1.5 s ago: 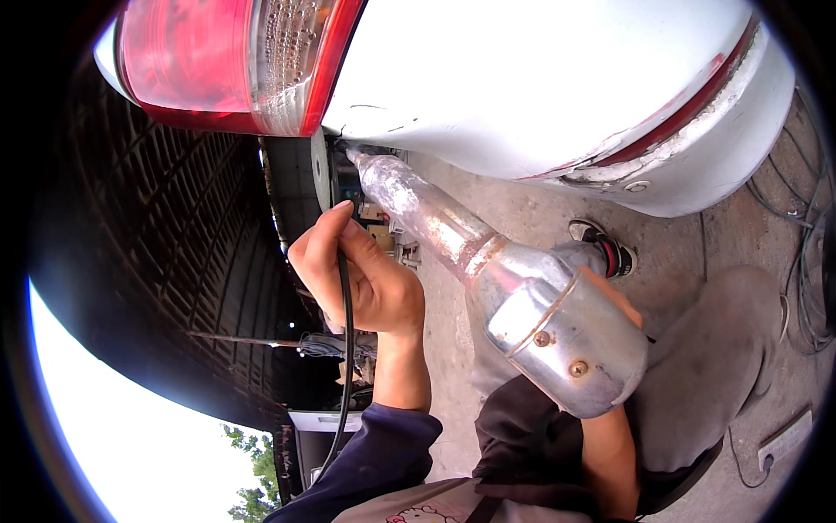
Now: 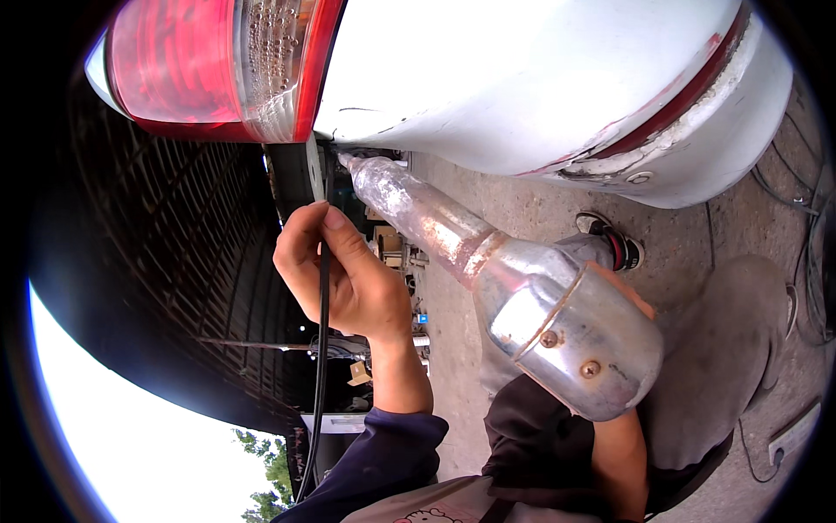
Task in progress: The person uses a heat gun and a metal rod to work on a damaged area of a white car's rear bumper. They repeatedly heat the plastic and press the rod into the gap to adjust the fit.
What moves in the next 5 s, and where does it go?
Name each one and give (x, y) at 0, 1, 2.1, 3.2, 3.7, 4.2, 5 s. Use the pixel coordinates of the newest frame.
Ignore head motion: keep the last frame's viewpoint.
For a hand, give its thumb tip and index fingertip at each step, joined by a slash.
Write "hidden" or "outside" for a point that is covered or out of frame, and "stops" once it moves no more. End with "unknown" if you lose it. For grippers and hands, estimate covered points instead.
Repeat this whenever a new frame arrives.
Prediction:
silver heat gun: (512, 280) (508, 285) (497, 294) (505, 286) stops
long black welding rod: (323, 327) (310, 330) (317, 333) (318, 338) (308, 324) (250, 320) (298, 323)
left hand: (332, 216)/(314, 207) (322, 219)/(308, 212) (327, 223)/(317, 216) (329, 214)/(337, 213) (325, 221)/(299, 218) (277, 256)/(276, 224) (324, 245)/(314, 236)
right hand: (541, 317)/(559, 288) (536, 321)/(554, 293) (537, 336)/(557, 298) (539, 328)/(558, 289) (530, 324)/(548, 287) (522, 320)/(541, 280) (500, 326)/(520, 287)

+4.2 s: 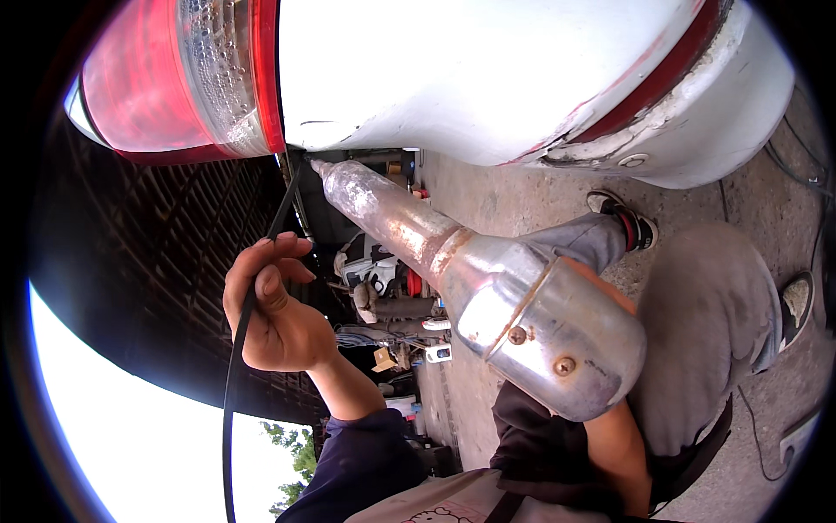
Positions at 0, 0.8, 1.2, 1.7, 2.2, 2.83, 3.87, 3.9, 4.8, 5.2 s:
silver heat gun: (486, 277) (489, 278) (513, 274) (502, 273) (508, 269) (519, 267) (531, 265) (532, 264) (539, 267) (539, 259)
long black welding rod: (240, 333) (286, 332) (294, 360) (275, 353) (273, 348) (269, 348) (275, 346) (275, 345) (265, 344) (272, 341)
left hand: (259, 272)/(258, 239) (304, 255)/(294, 247) (301, 250)/(298, 237) (291, 260)/(294, 245) (289, 264)/(288, 245) (285, 265)/(286, 246) (286, 269)/(291, 248) (285, 268)/(291, 247) (274, 282)/(283, 243) (282, 263)/(290, 243)
right hand: (510, 321)/(530, 277) (488, 327)/(507, 286) (505, 348)/(534, 299) (502, 333)/(528, 296) (502, 336)/(526, 293) (522, 328)/(532, 298) (526, 328)/(537, 300) (527, 327)/(539, 299) (542, 334)/(555, 309) (538, 335)/(552, 302)

